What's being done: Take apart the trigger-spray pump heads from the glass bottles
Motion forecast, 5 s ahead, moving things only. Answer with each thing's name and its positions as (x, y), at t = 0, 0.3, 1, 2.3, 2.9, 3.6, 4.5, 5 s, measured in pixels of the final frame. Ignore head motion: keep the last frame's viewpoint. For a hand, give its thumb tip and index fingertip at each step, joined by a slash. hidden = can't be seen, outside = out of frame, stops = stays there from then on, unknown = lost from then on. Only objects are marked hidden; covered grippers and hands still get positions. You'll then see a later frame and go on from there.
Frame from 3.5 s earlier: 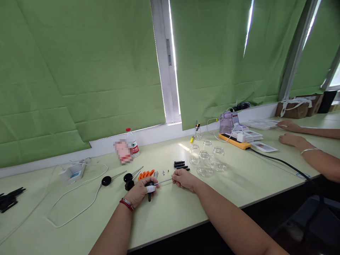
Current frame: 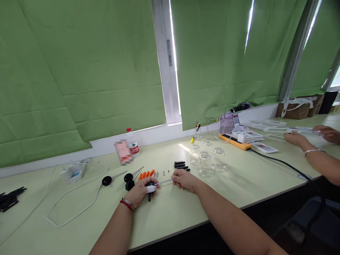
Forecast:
black pump head with metal stem: (150, 186) (150, 186) (150, 186) (150, 186) (150, 186) (150, 186) (151, 186) (129, 171)
left hand: (157, 188)/(158, 183) (157, 188)/(158, 183) (157, 188)/(158, 183) (157, 188)/(158, 183) (157, 188)/(158, 183) (157, 188)/(158, 183) (157, 188)/(158, 184) (136, 169)/(134, 166)
right hand: (171, 178)/(174, 181) (171, 175)/(174, 182) (171, 178)/(174, 180) (171, 177)/(174, 182) (171, 179)/(173, 179) (171, 179)/(173, 181) (171, 178)/(174, 183) (172, 170)/(174, 180)

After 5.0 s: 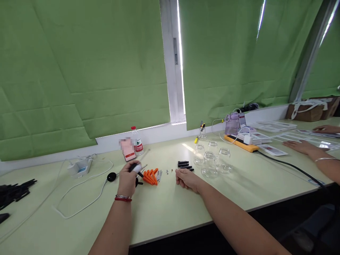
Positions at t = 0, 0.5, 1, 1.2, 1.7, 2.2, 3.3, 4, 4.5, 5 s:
black pump head with metal stem: (133, 168) (123, 181) stops
black pump head with metal stem: (112, 177) (112, 177) (112, 176) (113, 176) (111, 175) (154, 184) (157, 187) stops
left hand: (140, 167)/(138, 163) (125, 178)/(124, 175) (116, 172)/(115, 169) (110, 174)/(108, 168) (114, 176)/(111, 172) (157, 188)/(158, 184) (161, 192)/(162, 186) (161, 189)/(162, 185) stops
right hand: (176, 169)/(178, 179) (175, 170)/(177, 180) (175, 170)/(178, 181) (175, 170)/(178, 180) (175, 171)/(178, 181) (175, 175)/(171, 169) (178, 178)/(175, 178) (177, 176)/(177, 174) stops

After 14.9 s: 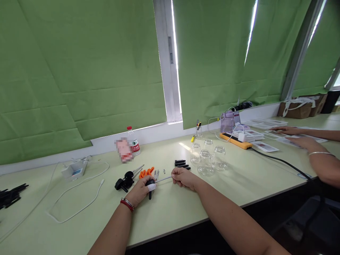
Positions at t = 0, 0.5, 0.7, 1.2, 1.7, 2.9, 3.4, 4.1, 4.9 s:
black pump head with metal stem: (150, 184) (142, 179) (115, 175) (104, 181) hidden (111, 182) stops
black plastic nozzle tube: (188, 169) (188, 169) (188, 169) (188, 169) (183, 170) (167, 184) (162, 183) (151, 185) (149, 185)
left hand: (156, 185)/(156, 183) (149, 178)/(146, 176) (122, 169)/(116, 168) (111, 179)/(104, 177) unknown
right hand: (172, 177)/(173, 178) (172, 175)/(173, 178) (172, 175)/(173, 178) (184, 162)/(182, 165) (187, 171)/(183, 168) (169, 186)/(165, 185) (170, 175)/(168, 176) (186, 170)/(183, 171) (172, 179)/(168, 180)

